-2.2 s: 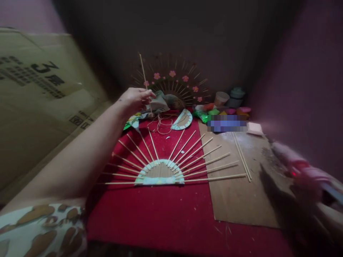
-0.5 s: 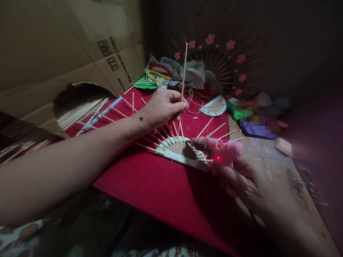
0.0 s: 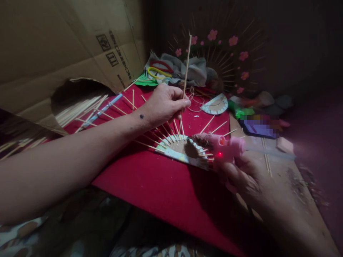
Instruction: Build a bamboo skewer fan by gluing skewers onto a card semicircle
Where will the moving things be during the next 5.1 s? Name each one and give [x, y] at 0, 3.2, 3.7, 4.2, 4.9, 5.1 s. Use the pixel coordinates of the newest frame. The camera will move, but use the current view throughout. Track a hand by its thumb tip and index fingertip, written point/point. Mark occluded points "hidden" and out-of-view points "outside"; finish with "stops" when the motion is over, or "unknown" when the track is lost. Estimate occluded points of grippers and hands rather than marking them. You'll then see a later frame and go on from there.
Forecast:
pink hot glue gun: [226, 148] [267, 159] [298, 193] outside stops
bamboo skewer: [185, 83] [183, 90] [185, 106] [191, 113] [189, 114] [189, 114]
left hand: [191, 104]/[186, 109] [189, 106]/[190, 102] [194, 111]/[187, 86] [197, 116]/[196, 115] [193, 119]/[193, 118] [192, 120]/[191, 118]
right hand: [217, 155]/[213, 164] [259, 184]/[241, 155] [298, 201]/[296, 184] [240, 173]/[224, 168] [198, 149]/[187, 143] [197, 148]/[185, 143]

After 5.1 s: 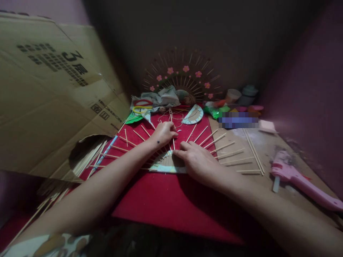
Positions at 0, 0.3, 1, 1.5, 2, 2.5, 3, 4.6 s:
bamboo skewer: [255, 151] [255, 151] [255, 151] [255, 151] [255, 151] [255, 146] [267, 145] [172, 125]
left hand: [177, 135]/[176, 133] [177, 132]/[176, 133] [173, 138]/[174, 137] [175, 149]/[175, 148] [174, 147]/[174, 149] [178, 136]/[176, 138] [173, 128]/[172, 130] [176, 134]/[175, 130]
right hand: [183, 157]/[175, 156] [182, 157]/[176, 158] [185, 155]/[178, 151] [205, 141]/[198, 141] [254, 141]/[253, 145] [250, 145]/[253, 144] [266, 134]/[268, 143] unknown

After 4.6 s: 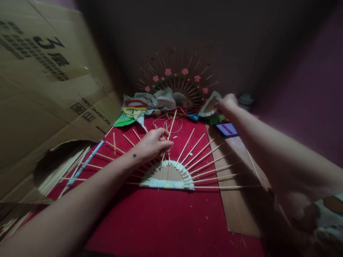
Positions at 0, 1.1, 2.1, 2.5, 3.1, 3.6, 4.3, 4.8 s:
bamboo skewer: hidden [169, 147] [167, 137] stops
bamboo skewer: [169, 136] [181, 140] [178, 142] stops
left hand: [172, 143]/[171, 139] [176, 144]/[174, 140] [173, 156]/[172, 156] [175, 160]/[172, 159] [174, 159]/[172, 160] [172, 158]/[170, 160] [174, 159]/[174, 155] [174, 158]/[172, 157]

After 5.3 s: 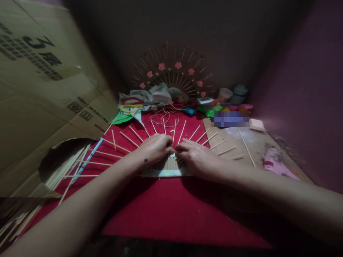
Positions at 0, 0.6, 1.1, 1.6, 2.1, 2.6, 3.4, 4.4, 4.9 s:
card semicircle with pale trim: [206, 101] [206, 101] [206, 101] [206, 101] [206, 101] [206, 101] [206, 101] [189, 142] [214, 179]
left hand: [172, 150]/[168, 152] [162, 129]/[157, 136] [160, 127]/[154, 134] [149, 119]/[145, 125] [131, 107]/[135, 107] [138, 108]/[138, 107] [147, 114]/[147, 113] [181, 130]/[181, 133] [231, 182]/[219, 170]
right hand: [183, 159]/[176, 160] [182, 161]/[174, 162] [180, 164]/[171, 164] [180, 162]/[170, 162] [198, 167]/[200, 175] [251, 173]/[251, 181] [218, 110]/[218, 112] [218, 158]/[201, 142] [254, 188]/[224, 176]

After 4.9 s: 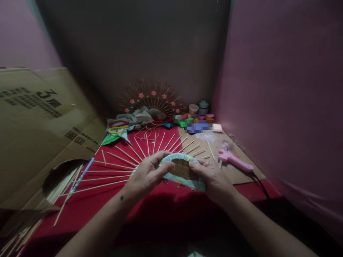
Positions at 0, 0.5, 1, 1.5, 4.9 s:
card semicircle with pale trim: [182, 171] [198, 185] [251, 160] [243, 157] [191, 141]
left hand: [176, 163]/[176, 160] [199, 173]/[193, 181] [242, 183]/[233, 176] [256, 163]/[244, 159] unknown
right hand: [187, 163]/[176, 161] [220, 185]/[203, 171] [268, 164]/[253, 152] [257, 154]/[243, 153] [196, 128]/[184, 130]

